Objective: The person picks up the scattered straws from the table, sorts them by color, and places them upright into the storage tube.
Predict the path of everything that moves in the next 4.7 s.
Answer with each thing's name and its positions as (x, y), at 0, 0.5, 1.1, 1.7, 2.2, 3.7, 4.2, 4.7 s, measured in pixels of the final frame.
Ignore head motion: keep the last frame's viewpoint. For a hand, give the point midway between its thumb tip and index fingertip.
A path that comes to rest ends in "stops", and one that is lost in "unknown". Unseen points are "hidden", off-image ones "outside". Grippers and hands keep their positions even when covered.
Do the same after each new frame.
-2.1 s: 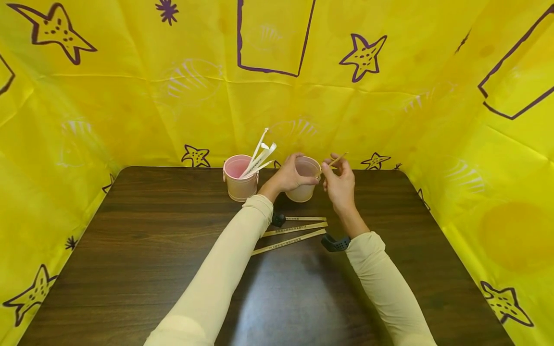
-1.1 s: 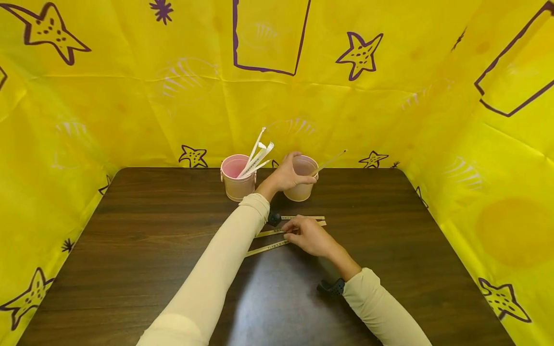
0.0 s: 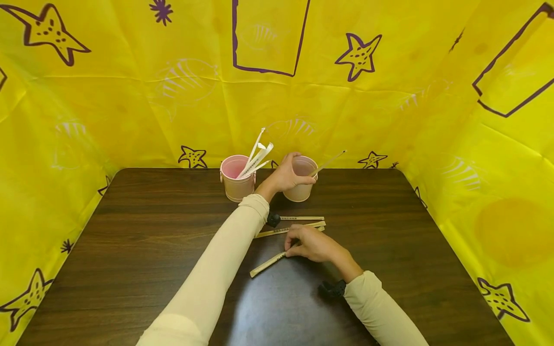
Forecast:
brown paper-wrapped straw: (289, 252) (297, 246) (318, 198) (334, 174) (351, 159) (320, 172) stops
right hand: (284, 256) (297, 248) (317, 205) (334, 171) (342, 158) (315, 182) (293, 209) (277, 233)

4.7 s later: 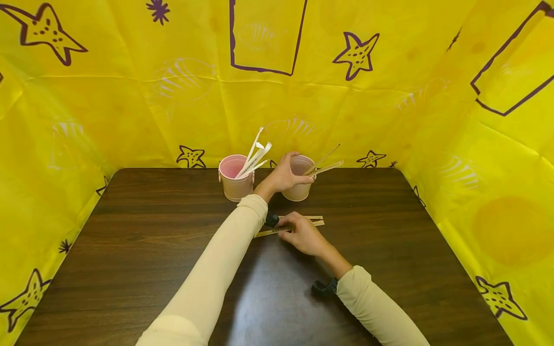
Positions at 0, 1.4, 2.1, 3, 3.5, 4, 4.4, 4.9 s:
brown paper-wrapped straw: (287, 229) (294, 248) (318, 204) (340, 161) (329, 163) (326, 161) (318, 168) (318, 168)
right hand: (275, 232) (286, 259) (314, 208) (340, 159) (329, 160) (327, 159) (330, 156) (329, 179)

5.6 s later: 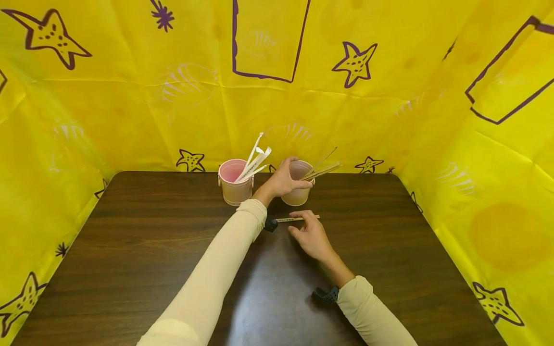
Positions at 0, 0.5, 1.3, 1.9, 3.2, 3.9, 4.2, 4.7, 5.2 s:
brown paper-wrapped straw: (287, 220) (287, 220) (288, 224) (287, 241) (332, 194) (347, 167) (332, 169) (319, 167) (317, 168)
right hand: (286, 223) (274, 226) (272, 234) (278, 249) (325, 194) (344, 164) (332, 167) (316, 167) (312, 169)

